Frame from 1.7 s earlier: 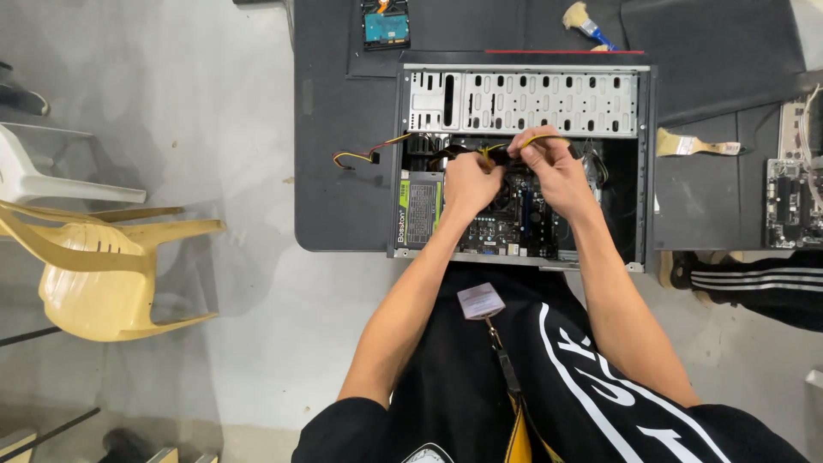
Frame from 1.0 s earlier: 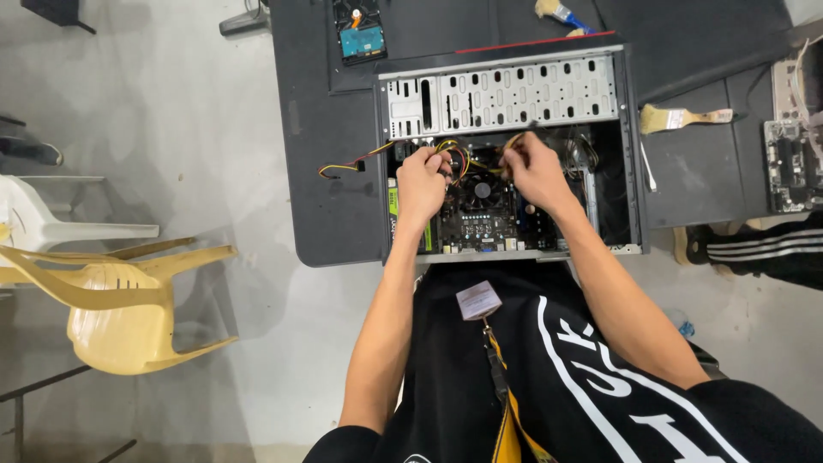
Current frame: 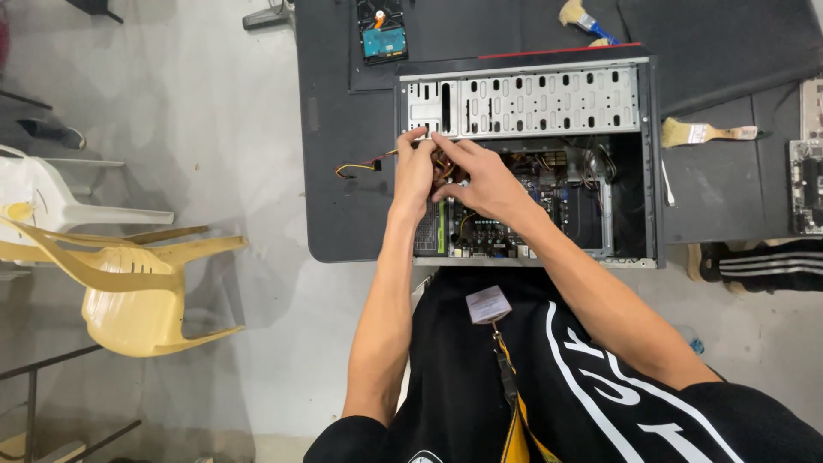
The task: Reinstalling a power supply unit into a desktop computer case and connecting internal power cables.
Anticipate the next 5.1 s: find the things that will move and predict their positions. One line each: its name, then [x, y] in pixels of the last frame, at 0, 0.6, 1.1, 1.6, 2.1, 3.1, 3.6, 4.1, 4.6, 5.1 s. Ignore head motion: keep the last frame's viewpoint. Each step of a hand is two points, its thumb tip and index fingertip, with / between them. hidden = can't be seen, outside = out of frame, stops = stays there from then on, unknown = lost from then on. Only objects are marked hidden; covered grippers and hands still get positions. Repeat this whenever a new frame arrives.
red, yellow and black power lead with drive connectors: [373, 163] [346, 227] [356, 248] [366, 248] [372, 255] [373, 255] [373, 253] [373, 255] [397, 194] [386, 181]
bundle of multicoloured power supply cables: [441, 165] [444, 159] [421, 157] [418, 158] [415, 153] [421, 151] [421, 151] [421, 154] [428, 163] [428, 163]
yellow and black CPU power cable: [471, 219] [471, 219] [471, 219] [471, 219] [471, 219] [471, 219] [471, 219] [471, 219] [464, 164] [487, 177]
left hand: [433, 144]/[426, 134] [401, 169]/[394, 182] [404, 196]/[406, 216] [410, 200]/[416, 211] [418, 203]/[420, 205] [424, 203]/[426, 205] [423, 202]/[426, 206] [423, 202]/[428, 207] [403, 195]/[405, 195] [383, 190]/[387, 181]
right hand: [431, 196]/[433, 132] [460, 158]/[465, 147] [429, 151]/[437, 149] [424, 161]/[431, 138] [414, 150]/[420, 148] [424, 153]/[428, 146] [428, 156]/[431, 142] [427, 148]/[438, 158] [455, 176]/[454, 188] [474, 232]/[473, 229]

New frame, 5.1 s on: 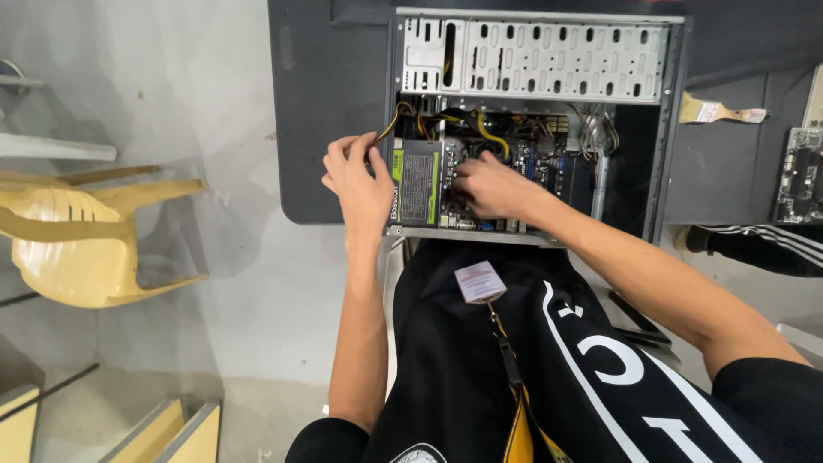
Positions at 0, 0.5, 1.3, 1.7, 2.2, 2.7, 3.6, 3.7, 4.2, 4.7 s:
red, yellow and black power lead with drive connectors: [374, 141] [373, 151] [371, 153] [371, 154] [372, 154] [372, 153] [377, 150] [376, 147] [371, 161] [486, 155]
yellow and black CPU power cable: [486, 144] [489, 144] [481, 142] [474, 140] [482, 140] [478, 141] [472, 138] [470, 144] [450, 145] hidden
left hand: [372, 154]/[376, 142] [371, 163]/[378, 148] [370, 165]/[378, 151] [370, 165]/[378, 150] [370, 167]/[377, 152] [369, 167]/[377, 152] [370, 162]/[376, 149] [370, 160]/[376, 149] [372, 164]/[376, 167] [485, 156]/[464, 131]
right hand: [465, 203]/[464, 199] [460, 205]/[470, 193] [453, 211]/[461, 209] [451, 207]/[462, 209] [452, 212]/[461, 204] [445, 213]/[455, 208] [450, 201]/[455, 191] [468, 165]/[472, 163] [453, 159]/[449, 153] [491, 219]/[488, 192]

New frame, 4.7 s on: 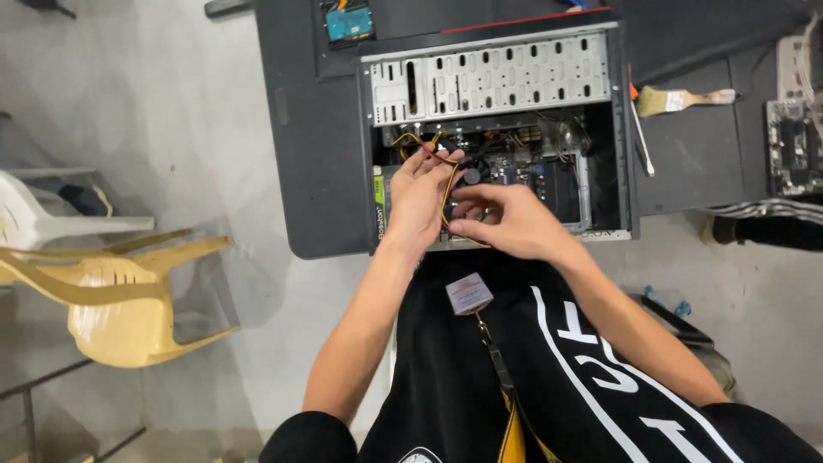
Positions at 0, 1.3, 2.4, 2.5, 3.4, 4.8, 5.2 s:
red, yellow and black power lead with drive connectors: [450, 167] [327, 172] [346, 181] stops
bunch of thin front-panel wires: [567, 135] [567, 135] [566, 128] [562, 130] [543, 146] [564, 139] [559, 136]
left hand: [449, 168]/[431, 150] [317, 179]/[333, 172] [481, 201]/[487, 199] [478, 198]/[485, 195] outside [546, 142]/[533, 147] [524, 151]/[523, 152]
right hand: [455, 221]/[453, 198] [694, 117]/[674, 114] [557, 149]/[564, 145] [557, 148]/[562, 144] [557, 157]/[544, 155] [588, 146]/[576, 144] [609, 135]/[594, 130]

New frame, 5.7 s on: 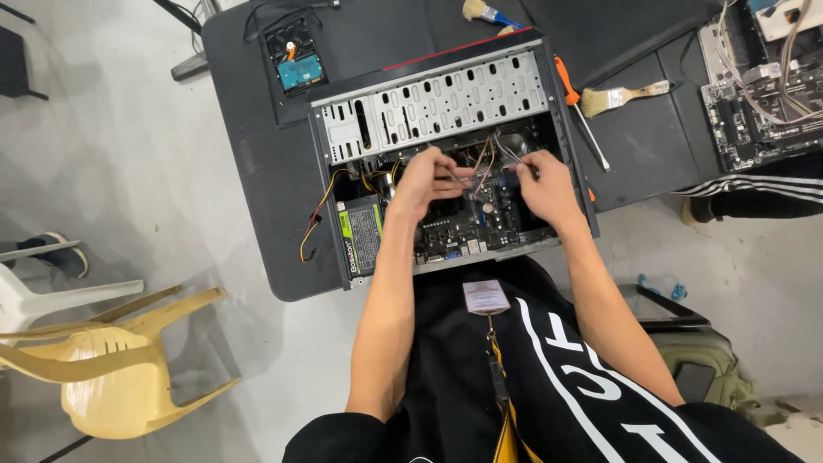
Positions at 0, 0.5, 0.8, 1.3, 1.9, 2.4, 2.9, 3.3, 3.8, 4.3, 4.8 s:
bunch of thin front-panel wires: [491, 157] [510, 157] [500, 160] [481, 166] [485, 164] [480, 165] [479, 163] [479, 163] [478, 162] [475, 163] [479, 157]
left hand: [448, 158]/[457, 166] [405, 166]/[388, 168] [478, 152]/[469, 158] [483, 148]/[483, 152] [486, 153]/[493, 161] [491, 197]/[494, 196] [494, 196]/[495, 193] [494, 193]/[494, 192] [493, 196]/[491, 192] [494, 194]/[491, 190] [498, 187]/[500, 187]
right hand: [521, 165]/[515, 165] [533, 150]/[522, 153] [519, 162]/[507, 165] [508, 185]/[503, 183] [504, 192]/[502, 187] [500, 189]/[498, 191] [503, 185]/[497, 187] [505, 186]/[498, 185] [502, 195]/[500, 190] [500, 192]/[499, 188] [502, 182]/[500, 180]

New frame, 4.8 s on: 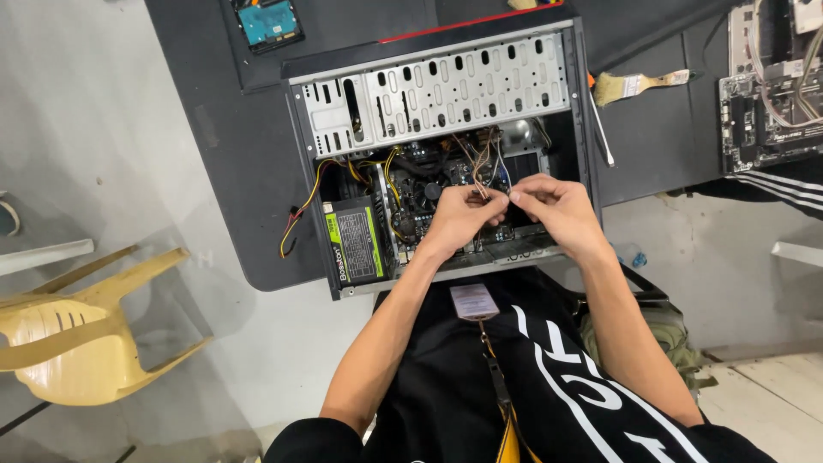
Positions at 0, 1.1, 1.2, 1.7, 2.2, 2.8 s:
bunch of thin front-panel wires: [487, 165] [528, 152] [529, 151] [529, 150] [532, 136] [532, 136]
left hand: [506, 200]/[506, 198] [480, 155]/[484, 156] [480, 155]/[485, 156] [479, 155]/[484, 157] [490, 157]/[493, 155] [496, 158]/[498, 159]
right hand: [511, 197]/[509, 194] [511, 160]/[519, 167] [510, 161]/[519, 168] [510, 162]/[518, 169] [505, 160]/[505, 162] [506, 156]/[508, 166]

